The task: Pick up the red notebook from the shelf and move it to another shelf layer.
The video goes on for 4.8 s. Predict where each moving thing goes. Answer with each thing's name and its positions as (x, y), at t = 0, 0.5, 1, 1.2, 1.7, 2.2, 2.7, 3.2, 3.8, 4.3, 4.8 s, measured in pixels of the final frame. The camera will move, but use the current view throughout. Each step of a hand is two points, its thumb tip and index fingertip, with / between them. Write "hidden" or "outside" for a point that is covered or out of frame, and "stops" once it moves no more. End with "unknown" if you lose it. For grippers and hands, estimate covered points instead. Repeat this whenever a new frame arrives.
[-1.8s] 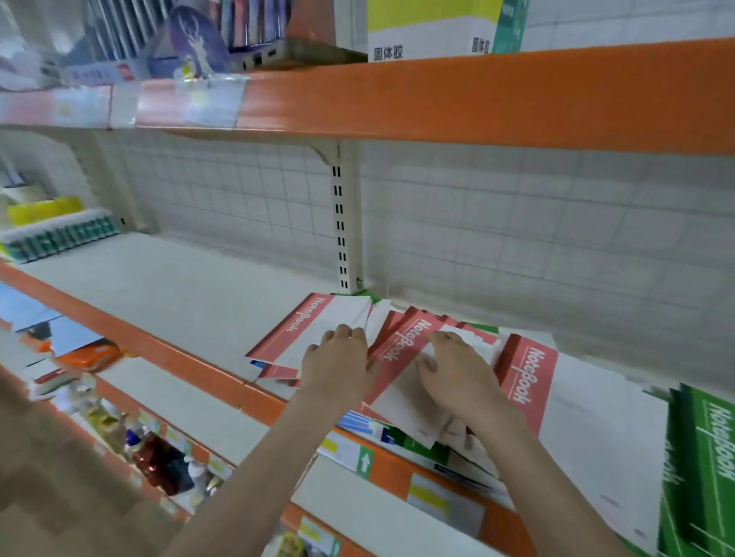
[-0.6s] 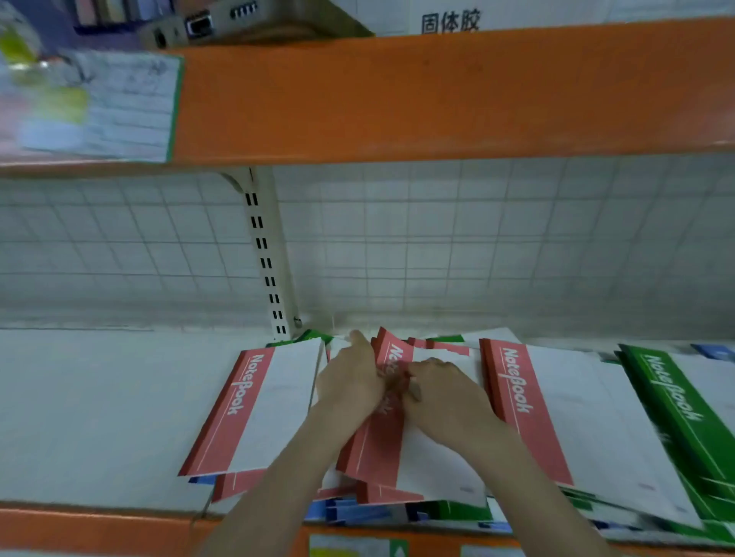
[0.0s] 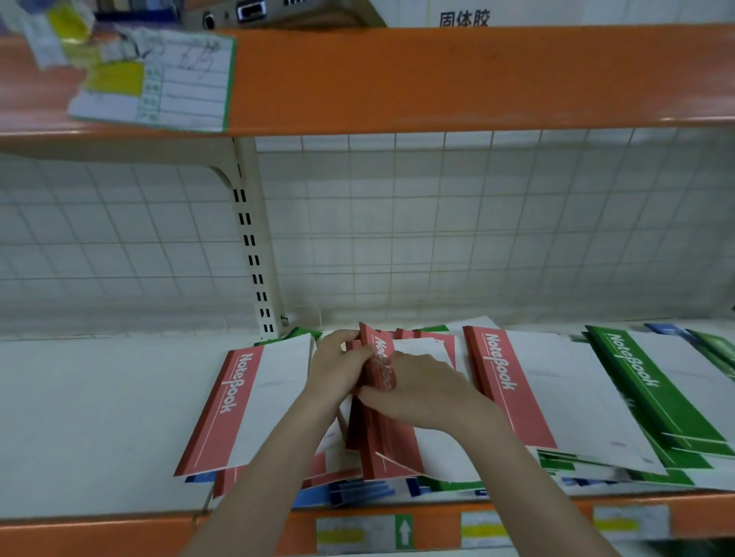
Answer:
bunch of red and white notebooks: (416, 419) (413, 408) (408, 392) (411, 390) (431, 394) (447, 398) (438, 397) (416, 391) (422, 400) (432, 404) (433, 340)
left hand: (372, 347)/(379, 338) (376, 377)/(353, 377) (371, 336)/(369, 327) (379, 319)/(394, 348) (393, 358)/(396, 344) (409, 360)/(418, 353) (398, 352)/(412, 355) (381, 362)/(380, 355) (386, 366)/(381, 355) (400, 370)/(385, 353) (398, 311)/(388, 274)
right hand: (360, 386)/(380, 399) (402, 348)/(393, 325) (395, 342)/(392, 305) (395, 344)/(400, 303) (489, 384)/(495, 367) (462, 352)/(463, 312) (408, 356)/(409, 346) (477, 369)/(488, 362) (423, 358)/(424, 334) (420, 362)/(417, 341) (473, 316)/(476, 297)

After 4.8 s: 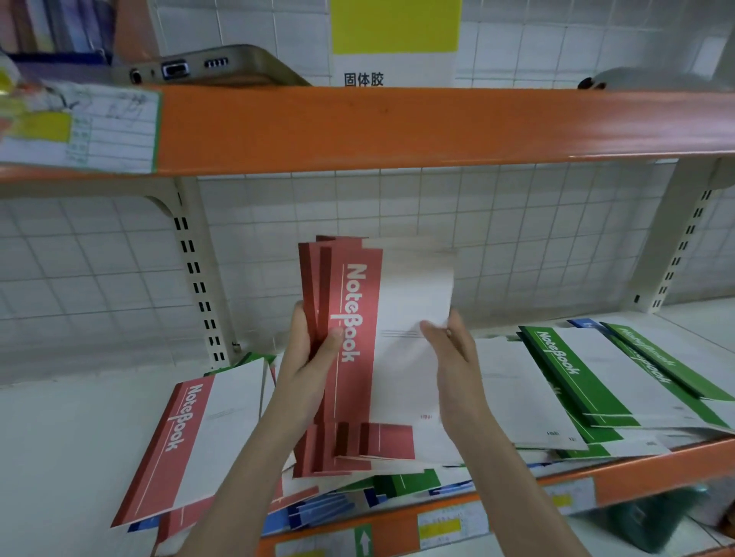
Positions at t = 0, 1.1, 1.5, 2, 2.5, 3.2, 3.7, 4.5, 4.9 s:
bunch of red and white notebooks: (379, 350) (478, 379) outside outside outside outside outside outside outside
left hand: (343, 326)/(333, 292) (425, 344)/(436, 353) (660, 371)/(682, 391) outside outside outside outside outside outside
right hand: (414, 325)/(415, 307) (526, 369)/(521, 374) outside outside outside outside outside outside outside

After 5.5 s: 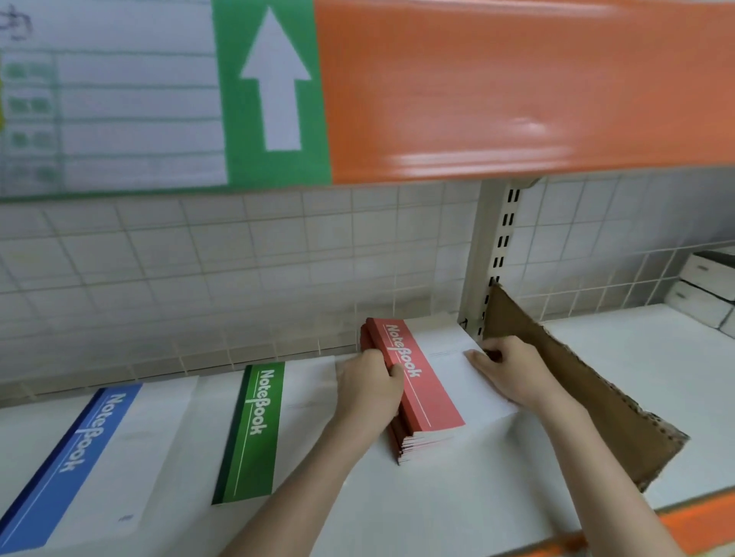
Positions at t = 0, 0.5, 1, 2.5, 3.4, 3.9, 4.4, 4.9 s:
bunch of red and white notebooks: (436, 372) (430, 374) (427, 374) (430, 361) (429, 362) (426, 351) (426, 351) hidden
left hand: (393, 361)/(387, 378) (388, 361)/(379, 374) (379, 364)/(391, 363) (448, 439)/(382, 367) (453, 443)/(384, 364) (299, 392)/(273, 357) outside outside
right hand: (468, 348)/(472, 368) (465, 349)/(483, 374) (456, 343)/(455, 355) (459, 347)/(462, 356) (448, 350)/(457, 348) (305, 353)/(322, 329) outside outside

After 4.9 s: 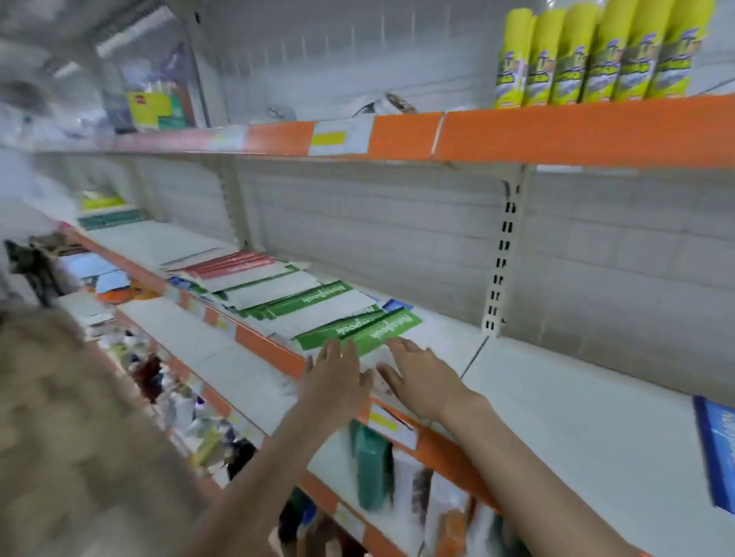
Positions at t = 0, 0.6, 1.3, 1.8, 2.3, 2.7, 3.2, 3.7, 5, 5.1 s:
bunch of red and white notebooks: (235, 270) (235, 270) (235, 270) (235, 270) (246, 282) (247, 285) (245, 282) (238, 279) (231, 274) (231, 274)
left hand: (371, 364)/(348, 333) (174, 357)/(162, 345) (160, 302)/(160, 290) (206, 261)/(212, 254) (222, 258)/(230, 258) (230, 262)/(240, 258) (234, 264)/(230, 260) (227, 259)/(229, 250) (224, 243)/(235, 244) (224, 243)/(235, 250)
right hand: (377, 359)/(384, 334) (182, 345)/(185, 321) (169, 301)/(173, 289) (219, 261)/(222, 260) (235, 259)/(252, 250) (241, 256)/(256, 244) (254, 247)/(245, 255) (234, 252)/(233, 255) (226, 238)/(236, 227) (231, 238)/(240, 230)

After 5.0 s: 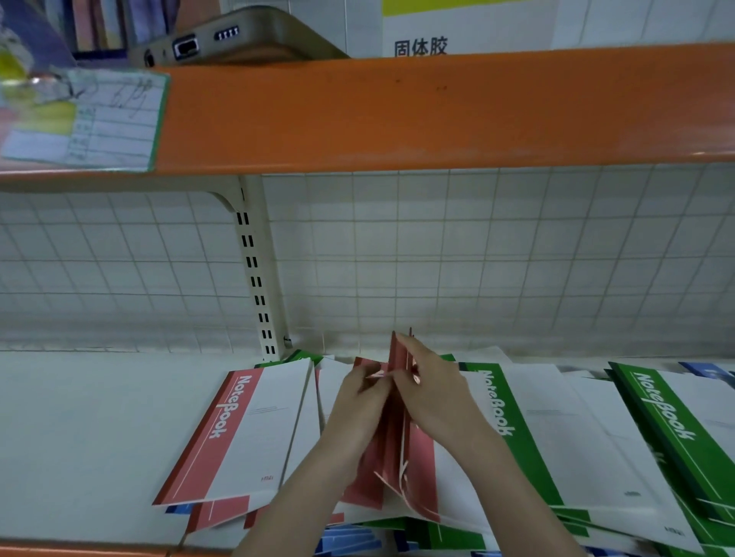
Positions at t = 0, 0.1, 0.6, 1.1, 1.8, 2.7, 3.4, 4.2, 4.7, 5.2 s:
bunch of red and white notebooks: (423, 434) (421, 435) (385, 368) (416, 370) (513, 389) outside hidden outside outside outside
left hand: (392, 374)/(395, 363) (403, 374)/(411, 377) (349, 352)/(347, 340) (404, 355)/(382, 330) (497, 345)/(489, 348) outside unknown
right hand: (394, 361)/(388, 327) (405, 357)/(396, 328) (455, 356)/(453, 395) (452, 356)/(438, 343) (564, 355)/(540, 365) outside unknown

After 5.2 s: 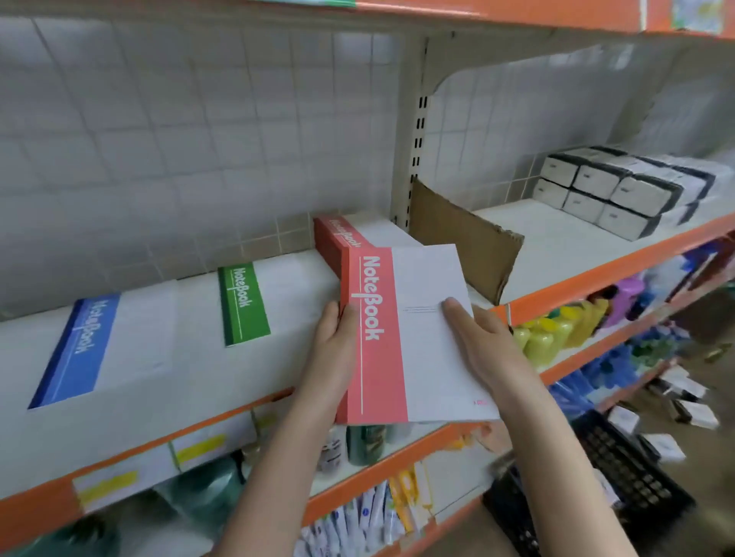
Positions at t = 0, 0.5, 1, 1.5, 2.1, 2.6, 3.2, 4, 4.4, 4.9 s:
bunch of red and white notebooks: (413, 331) (360, 262) (380, 235) (387, 226) (385, 228) (383, 229) (381, 230) (360, 218) hidden hidden
left hand: (352, 300)/(364, 302) (304, 247)/(308, 251) (325, 234)/(341, 241) (339, 230)/(351, 231) (338, 233)/(346, 224) unknown
right hand: (448, 298)/(430, 319) (387, 235)/(383, 253) (394, 215)/(391, 241) (407, 221)/(406, 234) (405, 221)/(400, 232) unknown

